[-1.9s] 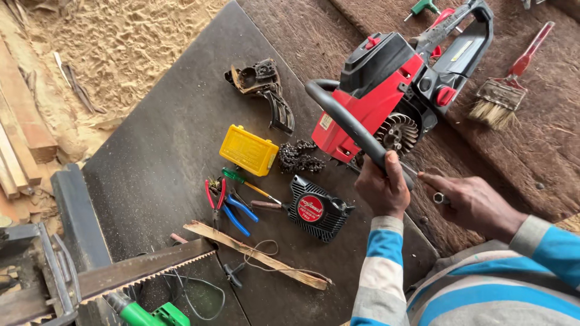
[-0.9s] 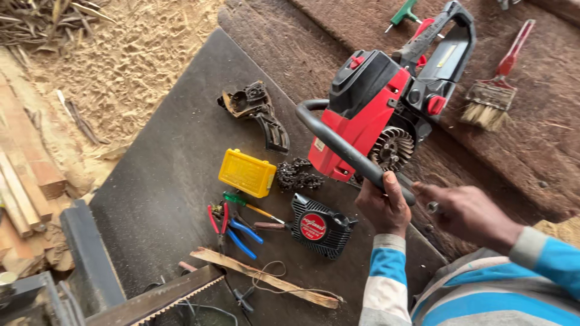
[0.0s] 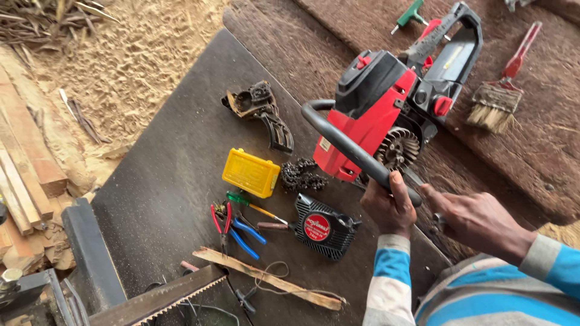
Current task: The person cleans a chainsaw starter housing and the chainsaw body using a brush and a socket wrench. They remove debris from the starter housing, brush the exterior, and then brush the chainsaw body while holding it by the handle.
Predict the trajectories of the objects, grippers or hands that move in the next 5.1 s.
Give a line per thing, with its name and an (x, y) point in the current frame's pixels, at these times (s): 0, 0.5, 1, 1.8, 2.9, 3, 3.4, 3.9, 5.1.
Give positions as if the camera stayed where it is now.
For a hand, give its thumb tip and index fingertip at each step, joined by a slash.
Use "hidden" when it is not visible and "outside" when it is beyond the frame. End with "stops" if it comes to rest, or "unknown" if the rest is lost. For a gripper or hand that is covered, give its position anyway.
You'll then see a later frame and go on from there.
metal T-shaped socket wrench: (424, 192) (440, 185) (436, 179) (425, 192) (410, 195) (411, 197) (412, 196) (418, 189) (420, 183)
left hand: (395, 171)/(396, 177) (392, 174)/(394, 180) (392, 176)/(394, 184) (389, 179)/(390, 184) (384, 177)/(387, 185) stops
right hand: (446, 219)/(423, 178) (459, 219)/(432, 178) (458, 206)/(433, 176) (446, 206)/(419, 182) (434, 208)/(410, 187) (434, 211)/(409, 189) (435, 211)/(410, 190) (440, 208)/(414, 184) (426, 192)/(421, 186)

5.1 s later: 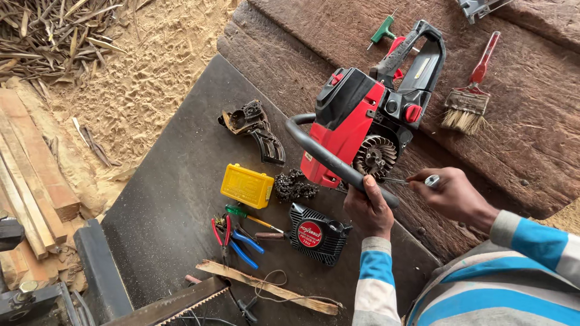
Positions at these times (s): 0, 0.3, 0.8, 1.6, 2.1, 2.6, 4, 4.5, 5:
red and black chainsaw: (366, 115) (366, 117) (365, 115) (369, 118) (370, 118) (434, 138) (363, 99) (347, 104) (347, 117)
metal T-shaped socket wrench: (410, 181) (412, 175) (413, 191) (393, 200) (496, 127) (504, 137) stops
red-handled paintbrush: (472, 90) (472, 90) (472, 90) (472, 90) (472, 90) (472, 90) (393, 127) (356, 213) (341, 209)
left hand: (369, 176)/(374, 184) (368, 178)/(372, 185) (367, 180)/(373, 187) (370, 182)/(373, 188) (372, 181)/(373, 187) (437, 177)/(440, 184) (287, 108)/(297, 117) (285, 100)/(295, 108) (288, 111)/(293, 122)
right hand: (414, 190)/(409, 184) (428, 191)/(410, 177) (412, 191)/(405, 192) (409, 218)/(393, 192) (501, 160)/(498, 131) (492, 80)/(523, 80) (395, 144)/(381, 136) (366, 218)/(357, 210) (339, 208)/(341, 199)

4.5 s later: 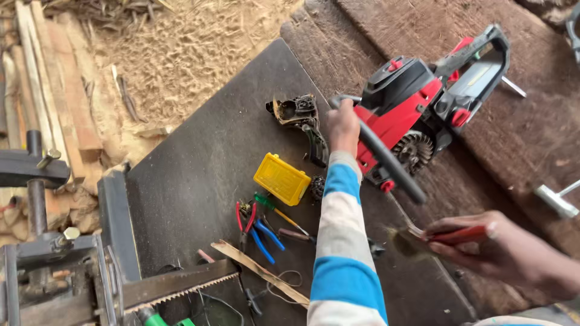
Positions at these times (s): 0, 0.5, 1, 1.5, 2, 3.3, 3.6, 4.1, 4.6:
red and black chainsaw: (417, 110) (417, 125) (420, 122) (419, 120) (417, 117) (416, 117) (417, 118) (416, 115) (418, 121)
red-handled paintbrush: (435, 238) (400, 230) (382, 214) (407, 218) (387, 219) (406, 212) (394, 210) (412, 224) (397, 249)
left hand: (348, 93)/(353, 105) (350, 106)/(347, 120) (361, 110)/(348, 124) stops
right hand: (437, 245)/(424, 233) (397, 225)/(402, 215) (391, 224)/(394, 209) (404, 221)/(409, 213) (394, 227)/(395, 214) (404, 216)/(409, 210) (397, 217)/(403, 204) (408, 222)/(413, 208) (398, 248)/(391, 235)

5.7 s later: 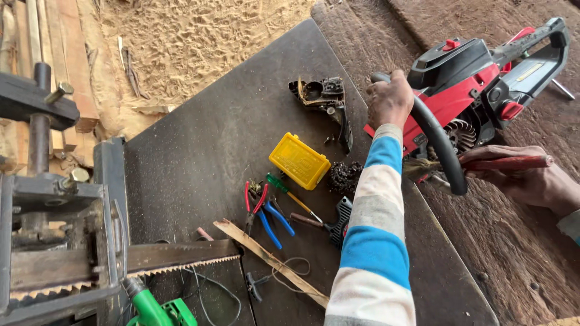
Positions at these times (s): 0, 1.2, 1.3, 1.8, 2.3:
red-handled paintbrush: (471, 165) (483, 152) (500, 163) (485, 153) (515, 160)
right hand: (482, 175)/(471, 161) (483, 163)/(471, 150) (487, 163)/(474, 150) (485, 164)/(475, 153) (504, 165)/(499, 160)

